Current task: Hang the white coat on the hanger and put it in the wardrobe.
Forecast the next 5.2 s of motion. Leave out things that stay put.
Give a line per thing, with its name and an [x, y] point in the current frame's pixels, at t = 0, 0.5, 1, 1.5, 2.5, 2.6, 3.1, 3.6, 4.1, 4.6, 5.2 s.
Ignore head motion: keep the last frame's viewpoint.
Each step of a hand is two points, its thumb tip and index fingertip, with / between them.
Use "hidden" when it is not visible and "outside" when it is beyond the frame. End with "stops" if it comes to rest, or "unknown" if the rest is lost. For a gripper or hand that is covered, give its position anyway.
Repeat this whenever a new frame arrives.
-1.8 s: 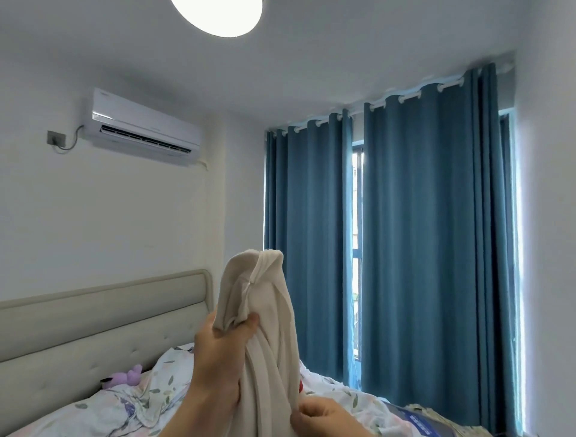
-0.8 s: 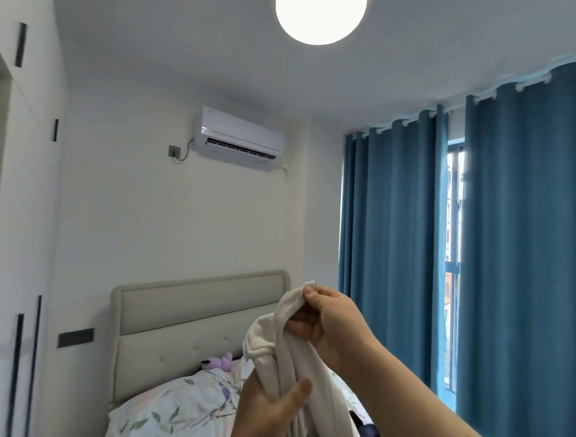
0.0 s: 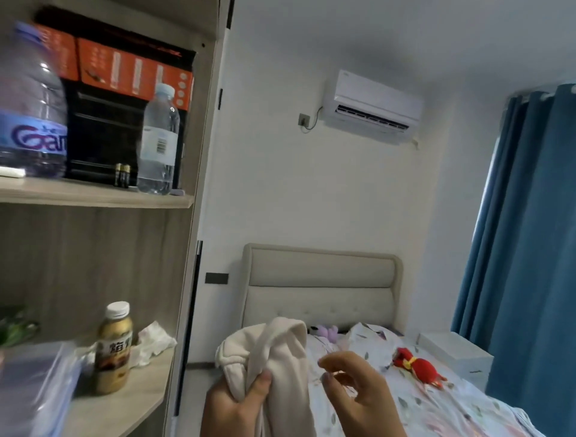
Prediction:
white coat with red stripes: [275, 374] [233, 330] [242, 304] [217, 285] [208, 275] [208, 276] [209, 274] [213, 278] [215, 281] [220, 282] [221, 277]
white wardrobe door with black handle: [209, 216] [209, 216] [209, 216] [209, 216] [209, 216] [213, 222] [220, 224] [235, 227] [239, 232] stops
left hand: [275, 377]/[261, 371] [229, 317]/[230, 315] [232, 282]/[229, 281] [211, 278]/[208, 278] [207, 271]/[195, 269] [205, 272]/[195, 268] [205, 270]/[197, 265] [209, 271]/[202, 272] [211, 275]/[203, 276] [215, 271]/[210, 272] [215, 268]/[216, 265]
right hand: [323, 382]/[315, 366] [271, 324]/[264, 316] [261, 299]/[255, 291] [236, 279]/[233, 273] [203, 258]/[201, 256] [201, 259]/[200, 257] [205, 262]/[211, 263] [232, 262]/[237, 260] [251, 260]/[254, 258] [255, 258]/[257, 257] [252, 270]/[255, 266]

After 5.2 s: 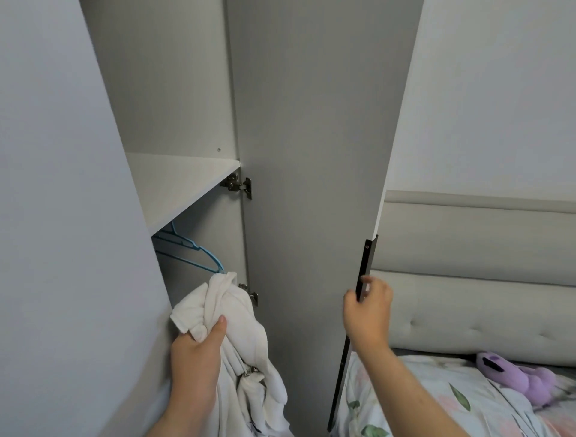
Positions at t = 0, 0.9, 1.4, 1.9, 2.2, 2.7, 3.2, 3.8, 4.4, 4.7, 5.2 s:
white coat with red stripes: [236, 351] [230, 339] [229, 326] [224, 329] [224, 327] [224, 324] [239, 328] [269, 398] outside outside outside
light blue plastic hanger: [183, 246] [183, 246] [187, 236] [189, 238] [191, 237] [222, 239] [230, 264] [262, 320] [455, 358] outside outside
left hand: [224, 314]/[221, 311] [226, 320]/[218, 320] [220, 310]/[208, 311] [212, 306]/[199, 312] [216, 301]/[202, 310] [215, 300]/[201, 307] [233, 310]/[222, 304] [281, 361]/[285, 339] [439, 422]/[461, 426] [507, 384]/[497, 417] [532, 314]/[537, 329]
right hand: [350, 292]/[358, 279] [235, 276]/[237, 264] [208, 260]/[217, 247] [212, 260]/[220, 269] [216, 253]/[224, 261] [250, 258]/[254, 268] [265, 308]/[255, 295] [278, 350]/[276, 369] [453, 426]/outside outside outside

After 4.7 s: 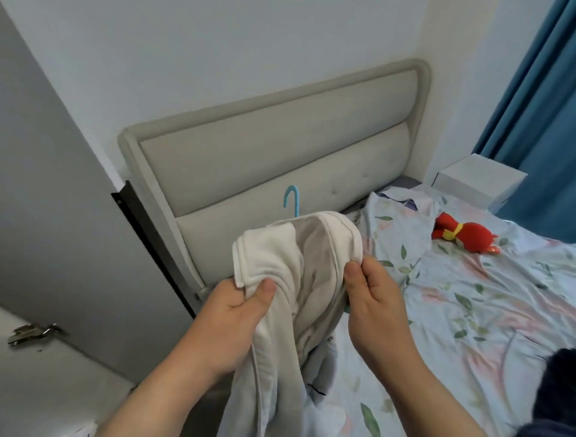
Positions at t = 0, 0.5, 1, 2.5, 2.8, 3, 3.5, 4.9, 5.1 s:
white coat with red stripes: [290, 320] [361, 264] [389, 246] [452, 300] [439, 313] [430, 315] [414, 344] [406, 354] [413, 352]
light blue plastic hanger: [295, 209] [454, 181] outside [554, 279] [526, 302] [513, 298] [463, 334] [428, 341] [431, 340]
left hand: [277, 274]/[284, 303] [293, 193]/[301, 203] [313, 164]/[334, 152] unknown
right hand: [348, 260]/[348, 289] [474, 219]/[466, 239] outside [561, 311]/[563, 327] [519, 333]/[513, 332] [513, 321]/[506, 320] [523, 377]/[514, 368] [474, 399]/[486, 407] [493, 400]/[493, 402]

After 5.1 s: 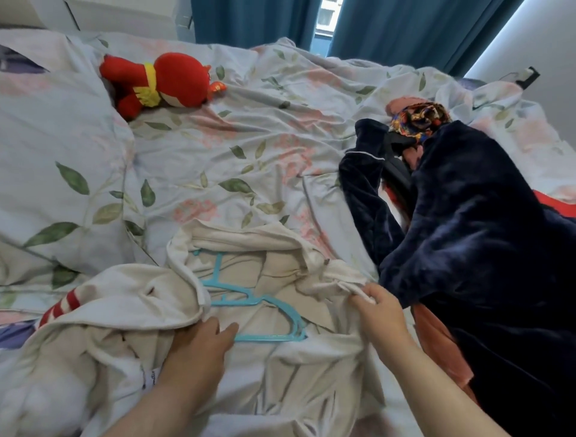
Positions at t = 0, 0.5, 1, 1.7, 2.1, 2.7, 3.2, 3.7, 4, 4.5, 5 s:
white coat with red stripes: [234, 342] [223, 344] [213, 356] [204, 360] [206, 358] [199, 364] [200, 365] [206, 379] [202, 381] [228, 376] [224, 376]
light blue plastic hanger: [241, 305] [243, 292] [284, 312] [284, 312] [284, 312] [284, 312] [284, 312] [284, 312] [284, 312] [284, 312] [289, 334]
left hand: [218, 370]/[233, 339] [218, 346]/[219, 335] [131, 419]/[129, 384] [232, 405]/[219, 369] [159, 348]/[181, 348] [147, 352]/[187, 356] [176, 365]/[178, 385] [199, 373]/[193, 378] [197, 354]/[164, 296] [136, 272]/[126, 277] [109, 328]/[109, 338]
right hand: [353, 299]/[358, 306] [323, 328]/[327, 314] [280, 380]/[286, 365] [269, 366]/[247, 350] [279, 424]/outside [231, 350]/[231, 357] [263, 360]/[257, 358] [378, 404]/outside [294, 315]/[298, 305] [410, 366]/[410, 325] [269, 336]/[274, 324]

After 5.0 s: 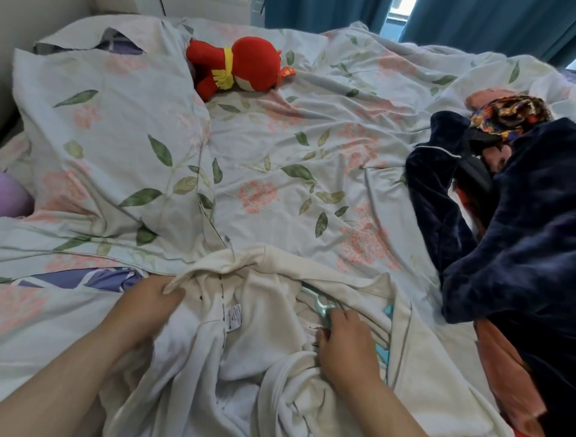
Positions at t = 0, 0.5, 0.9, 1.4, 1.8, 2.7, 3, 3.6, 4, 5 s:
white coat with red stripes: [275, 351] [267, 340] [281, 334] [261, 334] [249, 331] [267, 325] [275, 318] [288, 298] [265, 302] [271, 338]
light blue plastic hanger: [347, 324] [351, 335] [386, 316] [295, 314] [246, 303] [263, 275] [273, 282] [270, 252] [277, 269] [240, 271]
left hand: [180, 287]/[180, 297] [227, 186]/[214, 168] [229, 385]/[195, 351] [123, 277]/[154, 238] [156, 359]/[117, 365] [147, 250]/[153, 233] [218, 291]/[220, 256] [282, 280]/[272, 276] [300, 297]/[292, 292] [289, 398]/[290, 395]
right hand: [320, 322]/[324, 312] [323, 329]/[323, 323] [382, 282]/[392, 283] [257, 315]/[245, 296] [304, 251]/[295, 234] [427, 262]/[420, 264] [388, 260]/[393, 261] [433, 192]/[419, 173] [343, 238]/[329, 225] [425, 412]/outside

